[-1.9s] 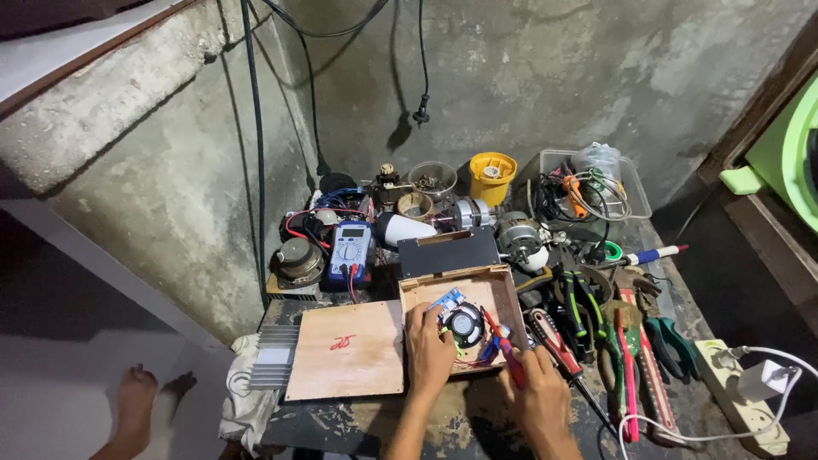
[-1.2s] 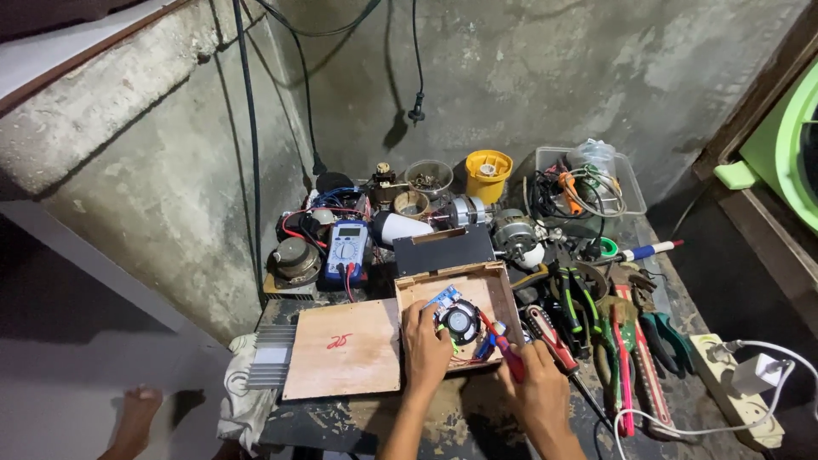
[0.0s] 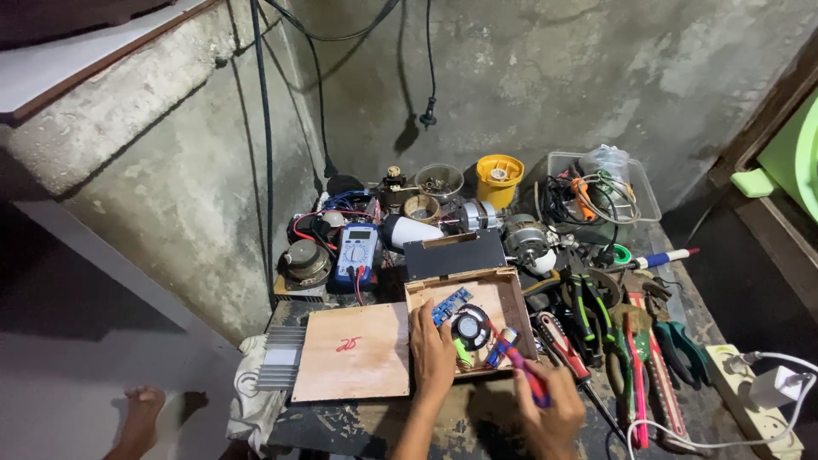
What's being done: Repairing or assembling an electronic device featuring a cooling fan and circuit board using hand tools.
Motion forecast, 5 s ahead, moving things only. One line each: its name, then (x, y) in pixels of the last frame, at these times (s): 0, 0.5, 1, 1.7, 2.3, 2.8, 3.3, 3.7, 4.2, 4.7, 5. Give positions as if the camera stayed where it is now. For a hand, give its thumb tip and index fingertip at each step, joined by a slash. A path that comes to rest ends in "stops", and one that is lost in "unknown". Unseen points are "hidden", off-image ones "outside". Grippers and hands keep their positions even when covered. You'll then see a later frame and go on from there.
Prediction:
red and blue screwdriver: (518, 360) (551, 367) (544, 375) stops
green circuit board: hidden hidden hidden hidden (436, 307) (444, 300) (448, 312) (451, 311) (453, 310) stops
blue button board: (450, 304) (450, 308) (451, 310) (454, 307) (460, 298) (466, 300) (481, 303) (471, 300) (481, 300) (465, 299) (463, 299)
left hand: (444, 322)/(433, 301) (436, 323)/(439, 307) (428, 356)/(437, 341) (429, 337)/(427, 334) (423, 311)/(428, 307) (427, 309)/(432, 298) (434, 313)/(442, 302) (437, 310)/(443, 305) (435, 312)/(441, 304) (439, 311)/(443, 301) (442, 320)/(447, 304)
right hand: (523, 372)/(528, 366) (555, 382)/(562, 368) (537, 387)/(550, 370) (538, 388)/(554, 372) (485, 328)/(486, 313) (481, 309)/(472, 290) (462, 307)/(459, 316) (476, 302)/(472, 301) (465, 312)/(461, 323) (469, 306)/(469, 303) (479, 304)/(474, 299)

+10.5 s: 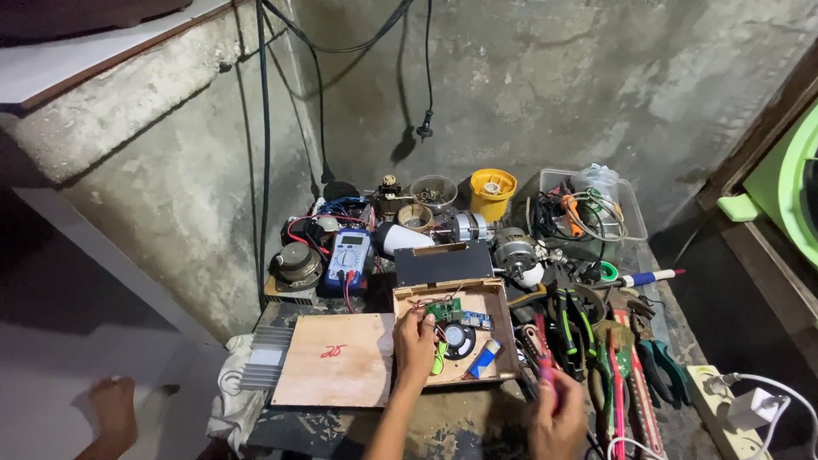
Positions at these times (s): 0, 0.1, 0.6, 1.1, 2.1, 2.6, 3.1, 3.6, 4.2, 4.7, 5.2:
red and blue screwdriver: (546, 372) (511, 355) (480, 318) (488, 306) (484, 311) stops
green circuit board: (444, 310) (443, 310) (435, 310) (428, 308) stops
blue button board: (476, 319) (476, 319) (457, 319) (452, 315) stops
right hand: (547, 384)/(551, 373) (511, 368)/(513, 351) (475, 327)/(495, 308) (493, 314)/(502, 291) (479, 315)/(489, 305) (484, 313)/(493, 306) (485, 313)/(495, 306) (487, 311)/(496, 305) (486, 312)/(495, 306) (482, 317)/(489, 310) (479, 317)/(486, 307)

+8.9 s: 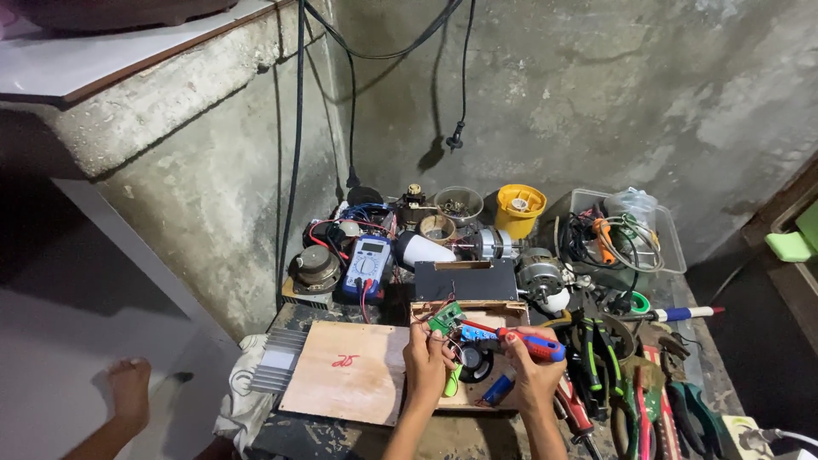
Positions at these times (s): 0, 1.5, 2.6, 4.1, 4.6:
right hand: (511, 336)/(519, 332) (509, 339)/(515, 330) (512, 346)/(514, 339) (501, 348)/(507, 340) (497, 347)/(502, 338)

